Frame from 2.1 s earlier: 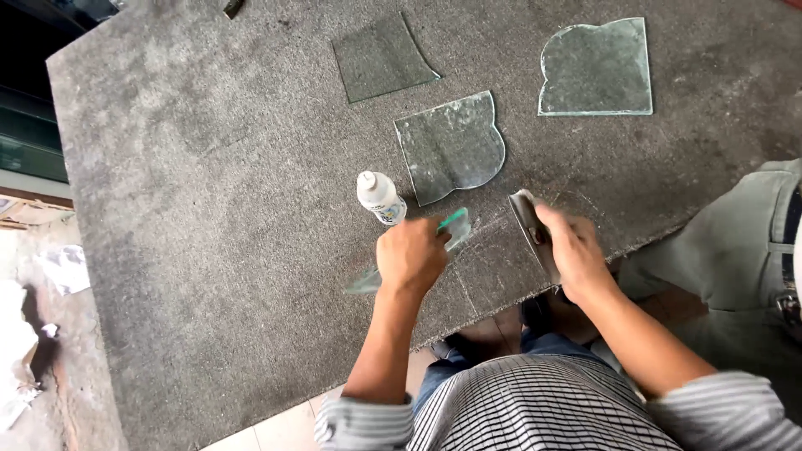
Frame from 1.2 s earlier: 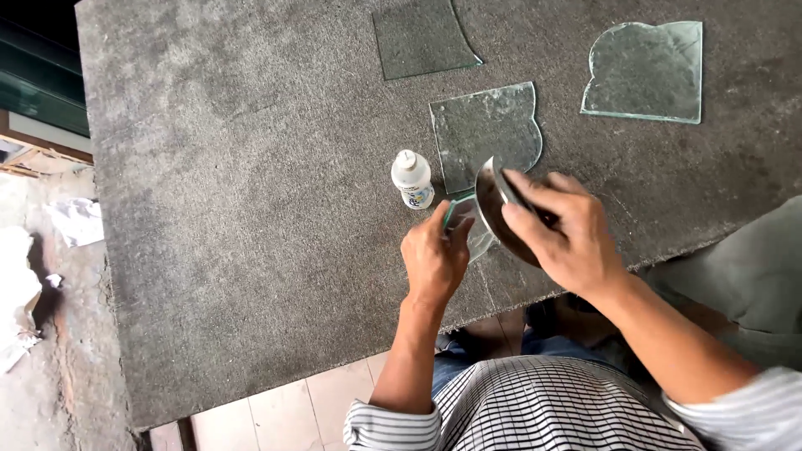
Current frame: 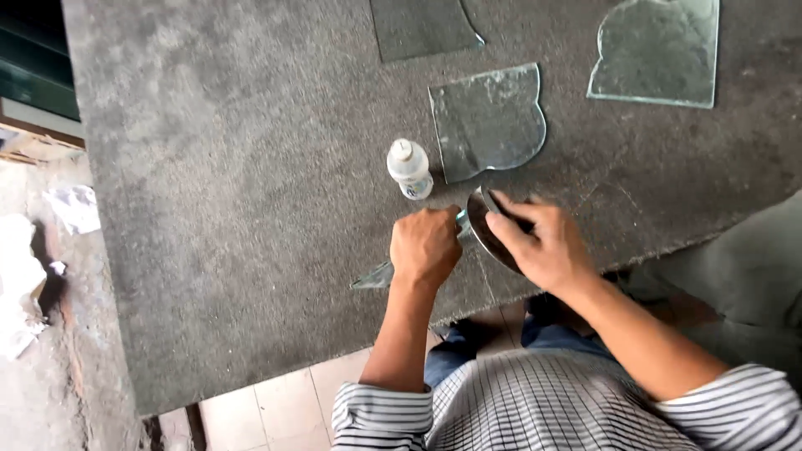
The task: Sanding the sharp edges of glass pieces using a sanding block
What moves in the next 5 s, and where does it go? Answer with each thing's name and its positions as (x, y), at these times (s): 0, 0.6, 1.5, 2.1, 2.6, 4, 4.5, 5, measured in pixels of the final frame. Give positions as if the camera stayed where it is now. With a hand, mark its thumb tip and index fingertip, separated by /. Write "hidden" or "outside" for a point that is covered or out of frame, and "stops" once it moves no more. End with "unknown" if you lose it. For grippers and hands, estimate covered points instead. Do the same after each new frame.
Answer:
clear glass piece with scalloped edge: (416, 248) (431, 241) (484, 219) (492, 202) (494, 205) (488, 214) (490, 209) (490, 204)
round dark sanding block: (497, 229) (510, 194) (598, 204) (497, 232) (521, 227) (546, 195) (552, 180) (549, 170)
left hand: (448, 226)/(454, 226) (445, 233)/(451, 231) (477, 212)/(463, 200) (478, 221)/(471, 226) (476, 219)/(471, 213) (487, 190)/(490, 183) (488, 185)/(488, 183) (486, 191)/(482, 193)
right hand: (492, 209)/(497, 199) (503, 176)/(505, 191) (618, 165)/(596, 192) (510, 224)/(496, 197) (533, 221)/(506, 201) (563, 161)/(537, 196) (563, 147)/(541, 194) (544, 155)/(543, 198)

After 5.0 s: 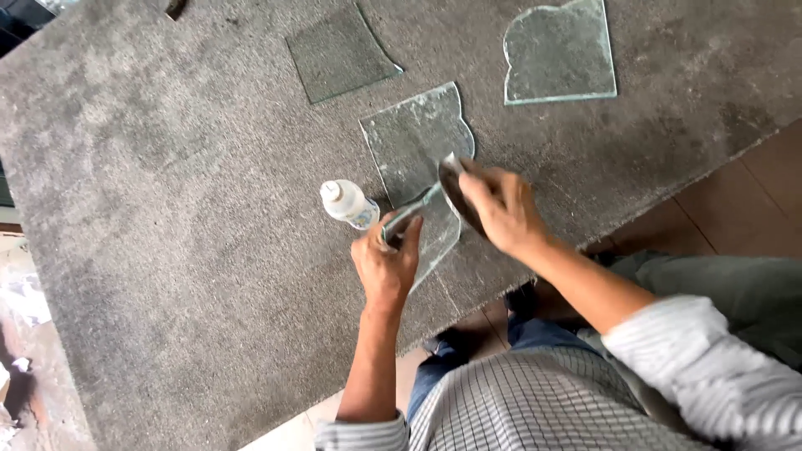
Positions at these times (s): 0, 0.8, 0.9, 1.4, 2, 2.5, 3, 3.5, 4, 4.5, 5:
clear glass piece with scalloped edge: (424, 233) (415, 241) (405, 247) (405, 262) (405, 268) (407, 268) (401, 268) (401, 270) (399, 271) (398, 269) (398, 262)
round dark sanding block: (464, 195) (464, 203) (458, 218) (488, 245) (482, 254) (461, 265) (465, 246) (463, 257) (440, 271) (442, 271) (453, 248)
left hand: (417, 221)/(414, 224) (400, 241)/(399, 241) (399, 250)/(400, 248) (391, 271)/(391, 271) (403, 278)/(405, 278) (402, 278)/(402, 280) (396, 281)/(396, 285) (389, 284)/(389, 287) (387, 283)/(386, 287) (386, 286)/(389, 275) (381, 280)/(381, 280)
right hand: (454, 183)/(466, 221) (455, 195)/(463, 207) (452, 215)/(453, 210) (480, 233)/(476, 237) (470, 262)/(475, 231) (458, 270)/(457, 236) (452, 266)/(454, 233) (449, 274)/(445, 238) (435, 286)/(432, 247) (432, 272)/(431, 239) (448, 259)/(448, 232)

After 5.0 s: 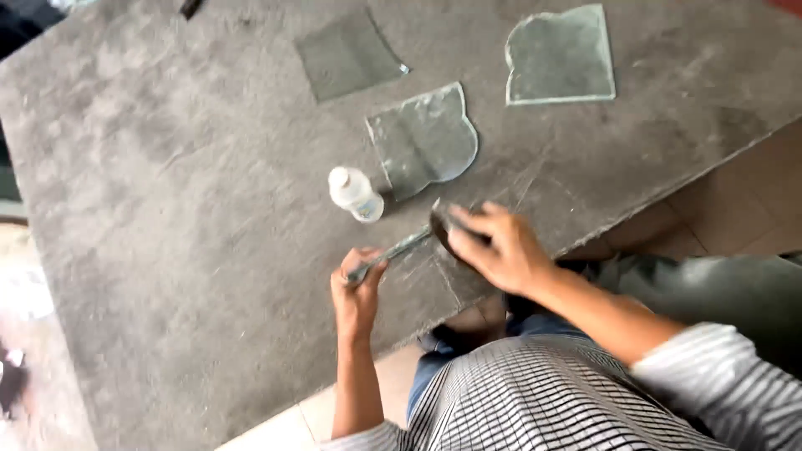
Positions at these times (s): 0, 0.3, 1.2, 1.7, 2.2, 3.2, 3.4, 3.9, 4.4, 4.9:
clear glass piece with scalloped edge: (403, 247) (405, 245) (395, 251) (407, 245) (421, 258) (423, 264) (426, 268) (432, 274) stops
round dark sanding block: (459, 232) (480, 223) (435, 228) (525, 218) (497, 239) (514, 259) (504, 257) (505, 249) (498, 249) (474, 224)
left hand: (387, 264)/(386, 264) (391, 261)/(390, 264) (388, 263)/(383, 266) (384, 268)/(378, 265) (412, 287)/(420, 271) (432, 276)/(438, 262) (437, 279)/(441, 261) (445, 301)/(444, 269) (447, 311)/(447, 276) (447, 304)/(445, 274)
right hand: (454, 241)/(454, 217) (463, 222)/(462, 216) (428, 246)/(429, 209) (523, 201)/(526, 225) (490, 248)/(483, 230) (522, 259)/(499, 241) (507, 263)/(489, 241) (511, 246)/(487, 237) (499, 243)/(476, 237) (467, 223)/(459, 215)

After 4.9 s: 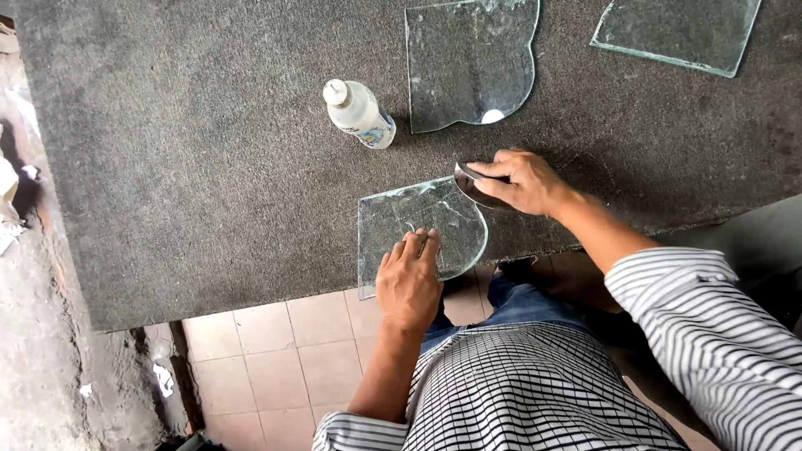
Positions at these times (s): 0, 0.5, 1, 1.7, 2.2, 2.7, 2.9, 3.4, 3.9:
clear glass piece with scalloped edge: (420, 233) (420, 228) (421, 227) (417, 227) (419, 228) (416, 224) (415, 222) (408, 209) (409, 191)
round dark sanding block: (486, 185) (496, 211) (492, 210) (508, 230) (485, 186) (499, 230) (510, 291) (555, 234) (496, 219)
left hand: (425, 266)/(434, 234) (426, 265)/(434, 232) (427, 254)/(434, 232) (427, 260)/(433, 231) (423, 258)/(433, 230) (423, 254)/(432, 227) (412, 244)/(430, 226) (424, 221)/(426, 211) (403, 194)/(387, 191)
right hand: (478, 184)/(473, 168) (500, 202)/(484, 195) (496, 207)/(478, 192) (514, 223)/(488, 207) (473, 176)/(471, 166) (501, 224)/(483, 203) (521, 286)/(484, 260) (553, 222)/(551, 199) (482, 227)/(484, 192)

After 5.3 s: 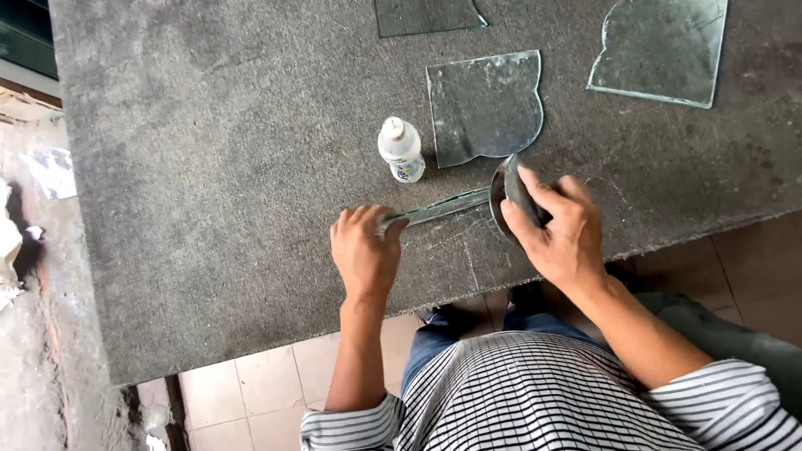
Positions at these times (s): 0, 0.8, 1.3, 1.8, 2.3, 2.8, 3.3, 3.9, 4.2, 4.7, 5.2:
clear glass piece with scalloped edge: (439, 209) (469, 202) (496, 198) (506, 183) (503, 195) (508, 184) (505, 193) (486, 195) (492, 210) (489, 201) (416, 224)
round dark sanding block: (516, 200) (532, 193) (557, 182) (573, 167) (561, 190) (576, 166) (597, 168) (530, 191) (522, 230) (589, 195) (599, 219)
left hand: (410, 221)/(399, 215) (467, 208)/(459, 209) (488, 201)/(477, 203) (488, 193)/(484, 195) (486, 194)/(480, 192) (493, 196)/(485, 197) (501, 196)/(489, 207) (490, 204)/(497, 198) (487, 212)/(496, 201) (499, 205)/(502, 195) (450, 198)/(460, 202)
right hand: (509, 210)/(523, 173) (524, 203)/(540, 160) (551, 188)/(565, 151) (551, 187)/(563, 152) (561, 184)/(568, 151) (563, 186)/(572, 148) (590, 169)/(601, 135) (527, 221)/(523, 186) (526, 230)/(521, 190) (610, 195)/(585, 154) (619, 209)/(597, 175)

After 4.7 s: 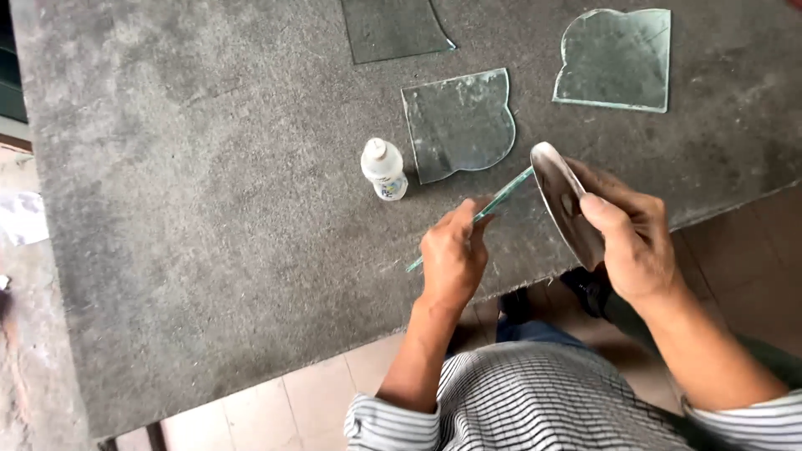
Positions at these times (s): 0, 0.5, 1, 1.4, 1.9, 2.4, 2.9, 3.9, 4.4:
clear glass piece with scalloped edge: (474, 219) (405, 247) (415, 246) (412, 249) (420, 250) (417, 248) (413, 256) stops
round dark sanding block: (566, 207) (579, 229) (511, 230) (513, 197) (532, 210) (563, 247) (555, 234) (507, 229) (495, 217)
left hand: (483, 223)/(486, 213) (435, 220)/(445, 223) (429, 233)/(433, 228) (430, 235)/(431, 236) (439, 239)/(436, 230) (387, 267)/(387, 268) (445, 239)/(440, 235) (454, 224)/(453, 224) (448, 227)/(448, 226)
right hand: (586, 206)/(558, 170) (595, 218)/(572, 188) (510, 225)/(504, 200) (515, 177)/(515, 196) (526, 181)/(534, 213) (563, 218)/(552, 214) (568, 218)/(552, 194) (493, 204)/(497, 194) (486, 199)/(495, 186)

